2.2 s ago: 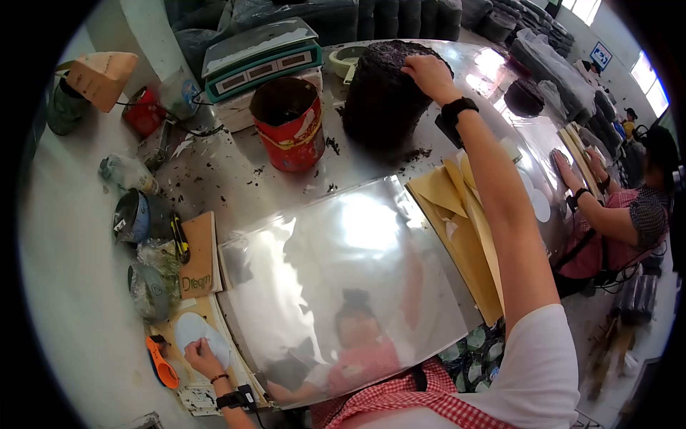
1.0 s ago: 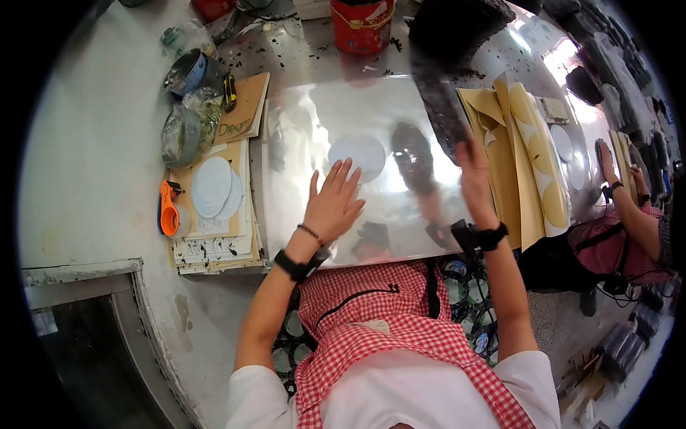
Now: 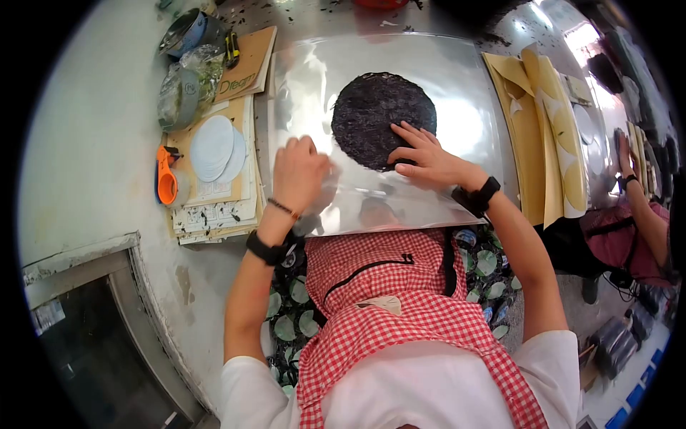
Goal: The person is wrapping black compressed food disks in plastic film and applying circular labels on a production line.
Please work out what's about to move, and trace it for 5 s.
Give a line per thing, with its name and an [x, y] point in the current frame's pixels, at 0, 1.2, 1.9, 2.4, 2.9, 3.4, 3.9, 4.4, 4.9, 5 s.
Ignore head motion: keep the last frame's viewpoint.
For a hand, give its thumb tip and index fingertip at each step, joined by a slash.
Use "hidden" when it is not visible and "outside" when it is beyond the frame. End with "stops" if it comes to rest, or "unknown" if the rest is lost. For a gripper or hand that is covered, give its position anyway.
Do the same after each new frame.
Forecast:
clear plastic film sheet: [379, 131] [379, 122] [377, 122] [377, 133] [376, 137] [372, 133] [356, 126] [354, 123] stops
curled yellow-backed sticker sheet: [557, 131] [557, 131] [557, 131] [557, 131] [557, 131] [557, 131] [563, 134] [580, 144] [574, 140] [575, 140]
left hand: [334, 166]/[327, 169] [384, 130]/[378, 114] [381, 126]/[373, 96] [385, 123]/[373, 94] [396, 121]/[382, 86] [397, 119]/[405, 98] [390, 122]/[398, 103] [389, 118]/[395, 98] stops
right hand: [400, 168]/[393, 152] [390, 126]/[393, 108] [389, 118]/[389, 86] [389, 115]/[387, 87] [391, 122]/[388, 93] [399, 161]/[406, 124] [558, 180]/[567, 156] [536, 195]/[540, 181] [570, 186]/[572, 186] [571, 186]/[572, 187]

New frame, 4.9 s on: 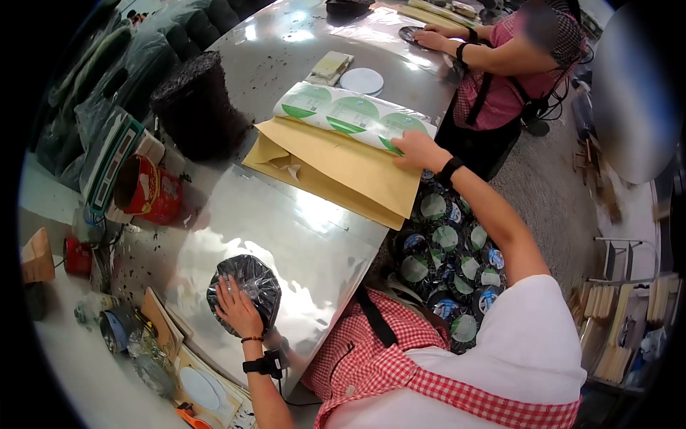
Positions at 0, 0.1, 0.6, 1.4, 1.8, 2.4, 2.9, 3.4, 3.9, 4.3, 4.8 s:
black compressed food disk: [244, 295] [245, 294] [243, 298] [239, 305] [238, 304] [240, 307] outside hidden hidden hidden hidden
black compressed food disk: [187, 75] [187, 75] [187, 75] [187, 75] [187, 75] [187, 75] [187, 75] [187, 75] [180, 78] [184, 76] [195, 60]
clear plastic film sheet: [244, 295] [245, 294] [243, 298] [239, 305] [238, 304] [240, 307] outside hidden hidden hidden hidden
round green sticker: [403, 131] [403, 129] [476, 88] [218, 312] [223, 313] [229, 315] outside hidden hidden hidden hidden
left hand: [241, 291]/[230, 273] [241, 291]/[230, 273] [241, 292]/[223, 277] [247, 293]/[235, 283] [246, 319]/[217, 307] [239, 325]/[215, 326] outside [209, 395]/[207, 395] [205, 384]/[204, 387] [207, 383]/[206, 385] [196, 392]/[200, 393]
right hand: [397, 146]/[400, 142] [397, 146]/[400, 142] [475, 100]/[474, 98] [246, 303]/[227, 297] [224, 305]/[212, 289] [256, 313]/[227, 294] [287, 318]/[261, 307] [287, 318]/[266, 299] [169, 88]/[175, 79] [173, 90]/[178, 83] [196, 40]/[204, 40]

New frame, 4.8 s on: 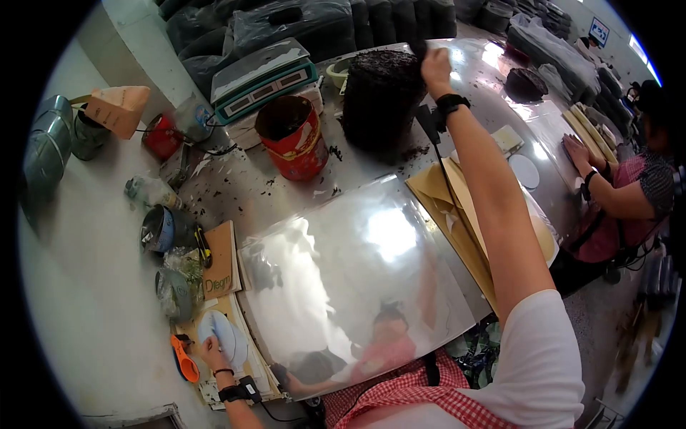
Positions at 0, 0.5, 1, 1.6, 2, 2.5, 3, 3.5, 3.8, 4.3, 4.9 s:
black compressed food disk: [402, 56] [442, 238] [339, 303] [334, 303] [331, 303] [331, 308] [331, 304] stops
round blue label with white back: [212, 335] [255, 320] hidden hidden hidden hidden hidden hidden hidden hidden hidden
left hand: [209, 335]/[211, 338] [248, 333]/[247, 324] [335, 364]/[328, 342] [327, 382]/[318, 378] [320, 362]/[315, 362] [353, 313]/[326, 300] [336, 304]/[327, 294] [333, 302]/[320, 292] [335, 299]/[320, 291] [337, 302]/[319, 291] [337, 287]/[329, 273]
right hand: [433, 47]/[437, 52] [475, 199]/[463, 206] [365, 322]/[347, 320] unknown

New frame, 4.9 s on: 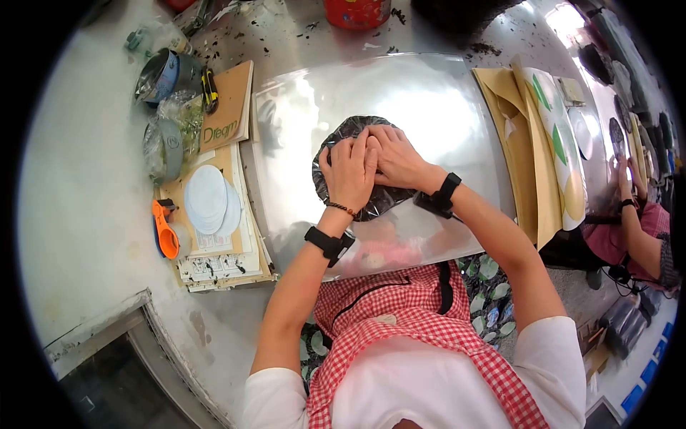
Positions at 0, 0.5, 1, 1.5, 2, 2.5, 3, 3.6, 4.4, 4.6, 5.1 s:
black compressed food disk: [363, 168] [375, 173] [375, 175] [366, 172] [367, 176] [366, 175] [364, 177] [263, 221] hidden hidden hidden
clear plastic film sheet: [363, 168] [359, 171] [356, 176] [355, 170] [363, 171] [371, 169] [367, 170] [267, 210] hidden hidden hidden
round green sticker: [562, 143] [562, 143] [566, 142] [597, 164] [369, 171] [361, 170] [364, 170] [262, 227] hidden hidden hidden
left hand: [375, 152]/[367, 133] [382, 166]/[387, 143] [375, 168]/[380, 149] [367, 166]/[357, 135] [381, 173]/[373, 152] [350, 185]/[340, 155] [353, 185]/[338, 155] [241, 253]/[225, 239] [219, 202]/[211, 199] stops
right hand: [373, 174]/[370, 139] [476, 182]/[476, 161] [560, 142]/[560, 142] [587, 173]/[584, 166] [402, 190]/[373, 179] [359, 160]/[356, 131] [347, 182]/[339, 151] [384, 231]/[369, 203] [427, 215]/[422, 184] [486, 23]/[489, 9] outside

